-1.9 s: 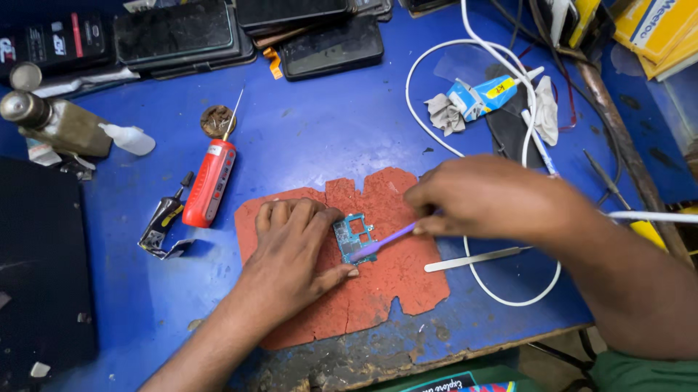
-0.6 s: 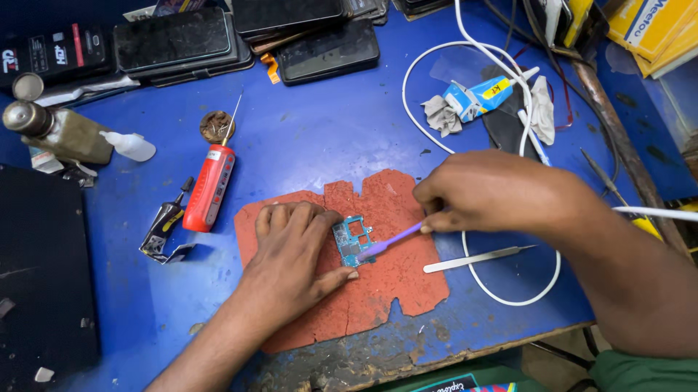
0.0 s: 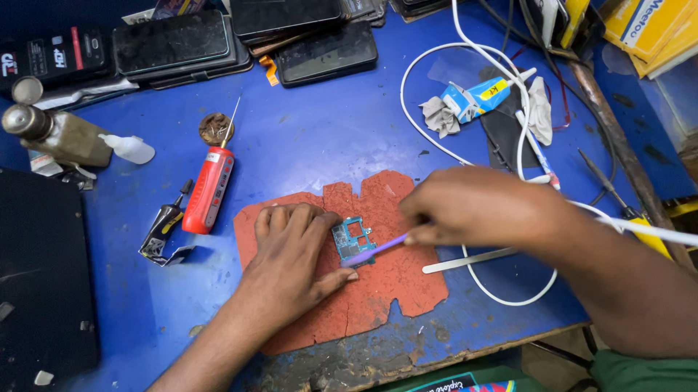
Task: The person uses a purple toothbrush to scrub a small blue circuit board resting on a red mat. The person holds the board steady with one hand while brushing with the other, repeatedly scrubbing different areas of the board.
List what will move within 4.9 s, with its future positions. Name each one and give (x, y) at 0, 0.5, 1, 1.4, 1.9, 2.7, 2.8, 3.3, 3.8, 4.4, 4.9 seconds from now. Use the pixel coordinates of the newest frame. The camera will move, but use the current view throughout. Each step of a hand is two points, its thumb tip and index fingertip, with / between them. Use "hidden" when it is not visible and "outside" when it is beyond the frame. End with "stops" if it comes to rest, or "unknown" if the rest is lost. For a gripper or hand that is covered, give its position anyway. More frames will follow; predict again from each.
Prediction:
purple toothbrush: (388, 245) (399, 237) (383, 246) (392, 240) (395, 212) (371, 221) (380, 212) (377, 215) (380, 211) (381, 209) (375, 215)
right hand: (412, 247)/(422, 232) (408, 246)/(417, 228) (413, 244)/(420, 229) (413, 242)/(422, 225) (415, 214)/(422, 195) (386, 229)/(395, 214) (392, 222)/(397, 206) (409, 214)/(402, 202) (412, 215)/(399, 205) (408, 215)/(400, 207) (405, 218)/(396, 206)

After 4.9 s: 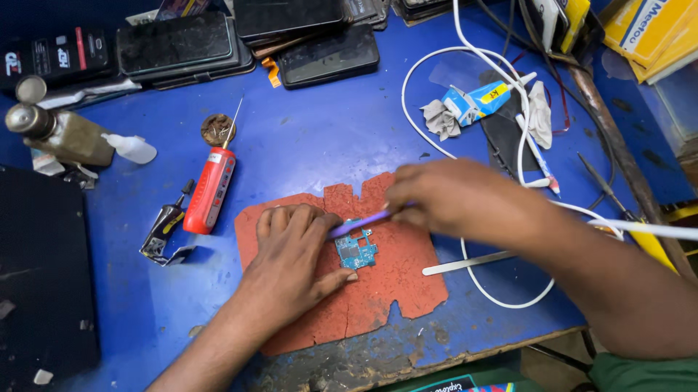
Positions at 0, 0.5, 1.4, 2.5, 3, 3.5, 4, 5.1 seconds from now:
purple toothbrush: (375, 218) (374, 224) (377, 245) (383, 250) (388, 244) stops
right hand: (405, 220)/(396, 208) (402, 226)/(393, 217) (412, 240)/(399, 229) (415, 253)/(408, 243) (417, 251)/(412, 240) (422, 249)/(416, 239) (426, 246)/(417, 238) (428, 244)/(421, 236)

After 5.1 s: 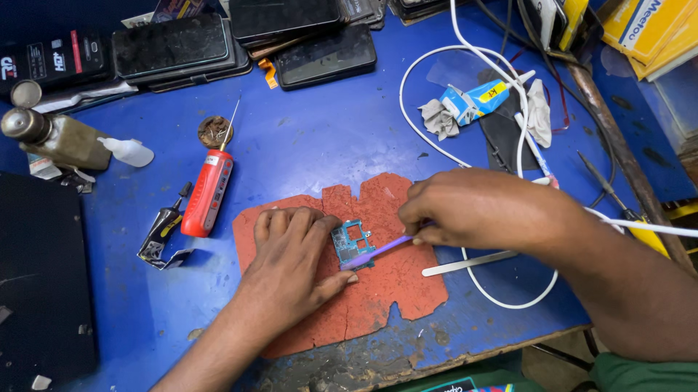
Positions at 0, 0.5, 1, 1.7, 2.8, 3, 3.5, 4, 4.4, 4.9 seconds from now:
purple toothbrush: (388, 246) (393, 243) (378, 255) (366, 248) (382, 216) (372, 223) (378, 216) (371, 227) stops
right hand: (427, 245)/(419, 236) (422, 250)/(416, 238) (421, 252)/(415, 241) (402, 248)/(392, 234) (410, 223)/(398, 212) (400, 226)/(391, 214) (404, 224)/(395, 213) (397, 231)/(388, 219) (404, 227)/(392, 217) (405, 230)/(397, 218)

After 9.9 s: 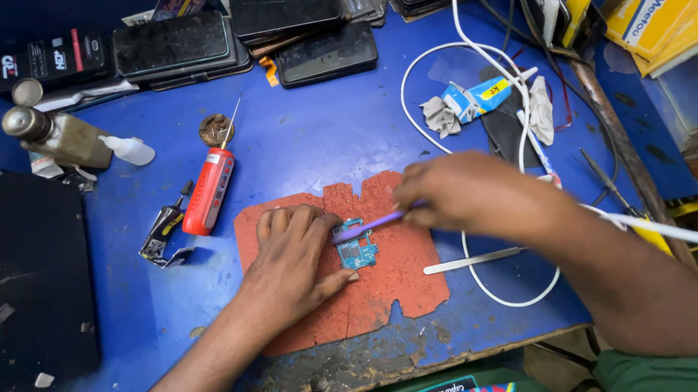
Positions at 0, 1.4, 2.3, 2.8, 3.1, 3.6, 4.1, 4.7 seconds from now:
purple toothbrush: (381, 221) (374, 220) (369, 227) (386, 231) (386, 237) (378, 251) (395, 242) (385, 249)
right hand: (411, 225)/(398, 213) (399, 225)/(387, 215) (402, 229)/(392, 219) (416, 236)/(403, 225) (415, 245)/(400, 232) (417, 252)/(409, 239) (425, 247)/(420, 238) (425, 248)/(417, 244)

